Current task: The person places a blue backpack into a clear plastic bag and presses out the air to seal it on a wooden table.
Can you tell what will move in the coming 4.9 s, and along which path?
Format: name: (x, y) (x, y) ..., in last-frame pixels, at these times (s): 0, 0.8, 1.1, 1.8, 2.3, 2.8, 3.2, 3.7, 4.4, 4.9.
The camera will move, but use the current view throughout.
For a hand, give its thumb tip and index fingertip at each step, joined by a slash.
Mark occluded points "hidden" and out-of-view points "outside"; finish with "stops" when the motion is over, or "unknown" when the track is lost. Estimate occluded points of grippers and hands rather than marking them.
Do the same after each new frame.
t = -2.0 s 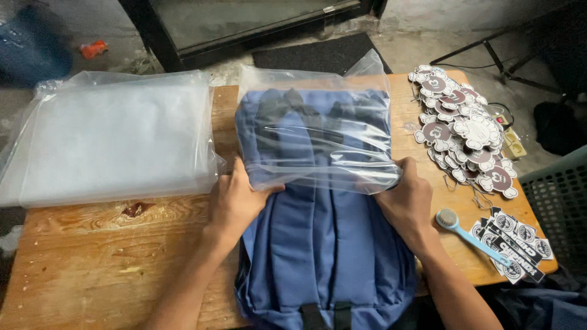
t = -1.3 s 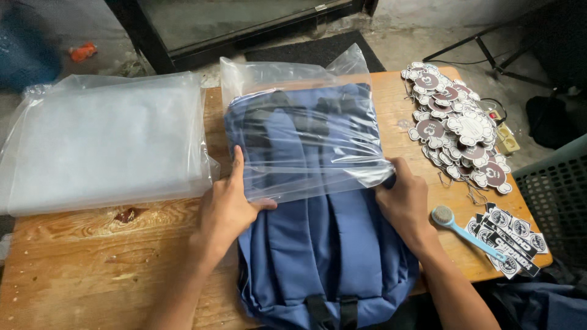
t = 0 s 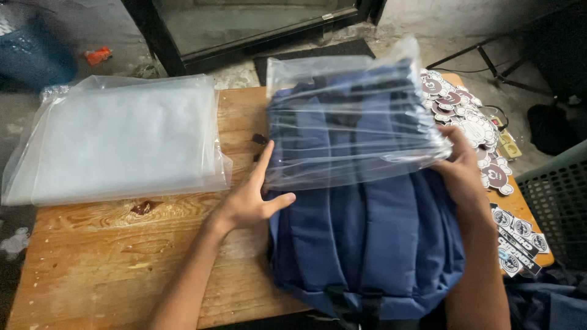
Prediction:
blue backpack with brown base: (362, 192) (327, 182) (335, 190) (327, 186) (321, 180) (313, 167) (324, 163) (318, 162) (327, 163) (321, 162)
clear plastic bag: (350, 119) (289, 107) (308, 113) (312, 116) (312, 113) (304, 109) (305, 110) (305, 117) (318, 119) (318, 120)
left hand: (293, 198)/(270, 142) (281, 166)/(271, 146) (285, 162)/(287, 154) (268, 169)/(254, 181) (250, 168)/(247, 170) (244, 171)/(238, 166) (257, 181)/(262, 172) (252, 187)/(251, 163) (266, 189)/(258, 165) (385, 152)/(385, 146)
right hand: (417, 157)/(432, 135) (298, 197)/(273, 153) (295, 212)/(302, 175) (276, 202)/(281, 156) (262, 187)/(260, 127) (251, 163)/(249, 131) (278, 165)/(278, 128) (282, 149)/(296, 119) (320, 149)/(348, 118) (344, 157)/(358, 142)

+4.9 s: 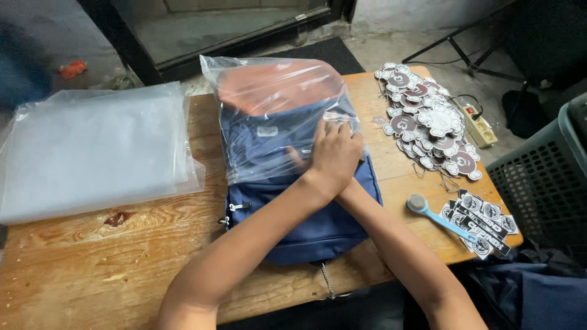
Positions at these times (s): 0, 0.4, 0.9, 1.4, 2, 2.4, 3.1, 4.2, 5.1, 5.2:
blue backpack with brown base: (293, 160) (294, 165) (290, 174) (301, 174) (293, 174) (288, 167) (287, 166) (277, 172) (278, 155) (279, 155)
clear plastic bag: (284, 119) (290, 119) (286, 125) (294, 131) (283, 132) (281, 127) (281, 131) (272, 148) (262, 140) (263, 139)
left hand: (352, 146)/(352, 140) (336, 146)/(324, 149) (343, 170)/(336, 176) (251, 153)/(210, 150) (225, 148)/(231, 144) (239, 159)/(211, 154) (230, 191)/(218, 186) (235, 208)/(210, 204) (218, 226)/(221, 217) (215, 227)/(218, 215)
right hand: (316, 154)/(327, 138) (315, 160)/(327, 167) (333, 165)/(352, 136) (390, 158)/(371, 145) (331, 137)/(344, 134) (337, 166)/(340, 124) (353, 176)/(359, 154) (321, 237)/(324, 228) (223, 173)/(215, 141) (223, 171)/(215, 139)

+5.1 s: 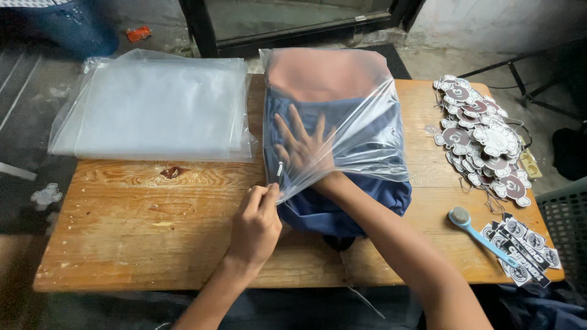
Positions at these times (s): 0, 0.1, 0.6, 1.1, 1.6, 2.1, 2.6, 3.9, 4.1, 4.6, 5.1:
blue backpack with brown base: (333, 142) (334, 142) (334, 146) (325, 137) (336, 142) (342, 149) (342, 148) (346, 132) (348, 131) (350, 139) (343, 138)
clear plastic bag: (332, 121) (332, 121) (336, 125) (340, 123) (340, 124) (344, 130) (344, 127) (346, 116) (349, 115) (350, 123) (345, 121)
left hand: (274, 195)/(278, 187) (271, 195)/(275, 185) (337, 205)/(349, 169) (375, 202)/(378, 200) (267, 204)/(284, 180) (276, 189)/(276, 181) (289, 207)/(279, 189) (280, 199)/(285, 165) (291, 196)/(290, 160) (281, 203)/(284, 168) (303, 216)/(293, 179)
right hand: (278, 149)/(277, 118) (278, 147)/(277, 115) (350, 145)/(353, 120) (326, 151)/(350, 115) (343, 154)/(368, 117) (340, 198)/(357, 158) (393, 209)/(419, 176) (387, 164)/(409, 162) (395, 152)/(412, 149) (434, 201)/(417, 183) (397, 175)/(399, 183)

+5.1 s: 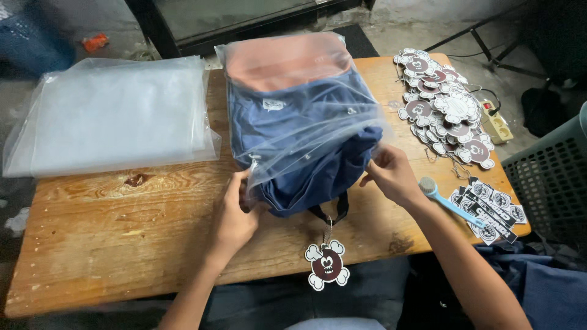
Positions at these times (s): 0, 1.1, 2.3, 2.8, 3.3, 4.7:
blue backpack with brown base: (298, 124) (300, 127) (297, 123) (292, 114) (294, 112) (298, 114)
left hand: (267, 206)/(253, 171) (249, 208)/(233, 178) (253, 216)/(230, 176) (254, 189)/(259, 183) (258, 178)/(255, 180) (261, 184)/(265, 182)
right hand: (356, 154)/(360, 162) (386, 196)/(396, 191) (317, 202)/(320, 185) (305, 192)/(315, 174) (328, 165)/(341, 148) (371, 167)/(370, 161)

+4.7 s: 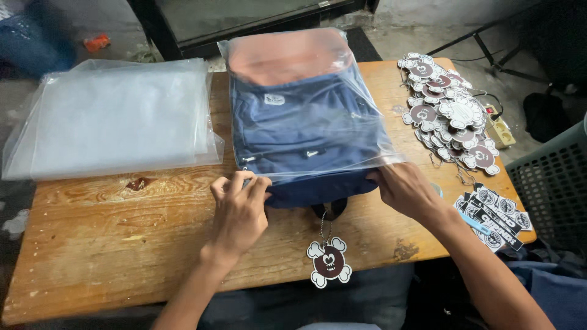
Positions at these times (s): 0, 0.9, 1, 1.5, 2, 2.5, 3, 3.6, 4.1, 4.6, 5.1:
clear plastic bag: (305, 104) (304, 105) (305, 107) (304, 108) (301, 108) (302, 119) (300, 119) (298, 113) (303, 117) (305, 114) (300, 110)
skull-and-crossbones hang tag: (328, 262) (328, 262) (328, 262) (328, 262) (328, 262) (326, 262) (325, 266) (325, 266) (326, 262) (332, 161) (328, 151)
left hand: (267, 190)/(271, 189) (263, 199)/(262, 195) (265, 198)/(259, 197) (268, 204)/(259, 201) (267, 198)/(262, 184) (265, 198)/(252, 195) (255, 199)/(257, 194) (260, 185)/(256, 188) (267, 196)/(271, 186) (275, 191)/(269, 194) (290, 198)/(268, 191)
right hand: (378, 173)/(376, 167) (369, 181)/(372, 180) (367, 179)/(371, 179) (365, 177)/(370, 174) (360, 187)/(359, 177) (330, 267)/(332, 258) (270, 224)/(267, 220) (273, 218)/(281, 221) (339, 277)/(321, 263) (351, 158)/(347, 146) (344, 154)/(352, 138)

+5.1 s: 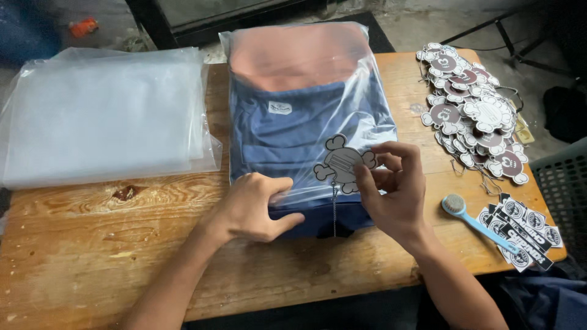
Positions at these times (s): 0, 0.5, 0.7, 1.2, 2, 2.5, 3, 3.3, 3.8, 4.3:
blue backpack with brown base: (310, 128) (312, 128) (309, 130) (311, 131) (307, 132) (306, 127) (308, 124) (308, 129) (288, 128) (296, 117)
clear plastic bag: (310, 115) (312, 116) (308, 116) (311, 115) (307, 120) (305, 123) (307, 122) (309, 119) (283, 120) (286, 120)
skull-and-crossbones hang tag: (344, 165) (305, 219) (336, 183) (311, 214) (327, 166) (303, 151) (322, 150) (308, 157) (278, 170) (278, 170)
left hand: (298, 216)/(272, 208) (294, 199)/(272, 204) (299, 199)/(271, 205) (289, 197)/(273, 199) (298, 215)/(283, 219) (300, 232)/(300, 209) (295, 225)/(298, 198) (256, 213)/(233, 195) (224, 206)/(221, 219) (238, 218)/(232, 220)
right hand: (362, 168)/(372, 149) (325, 213)/(315, 208) (347, 178)/(338, 176) (320, 220)/(319, 224) (325, 161)/(314, 137) (295, 181)/(301, 146) (306, 160)/(311, 150) (268, 184)/(271, 137) (204, 165)/(203, 123) (222, 109)/(210, 87)

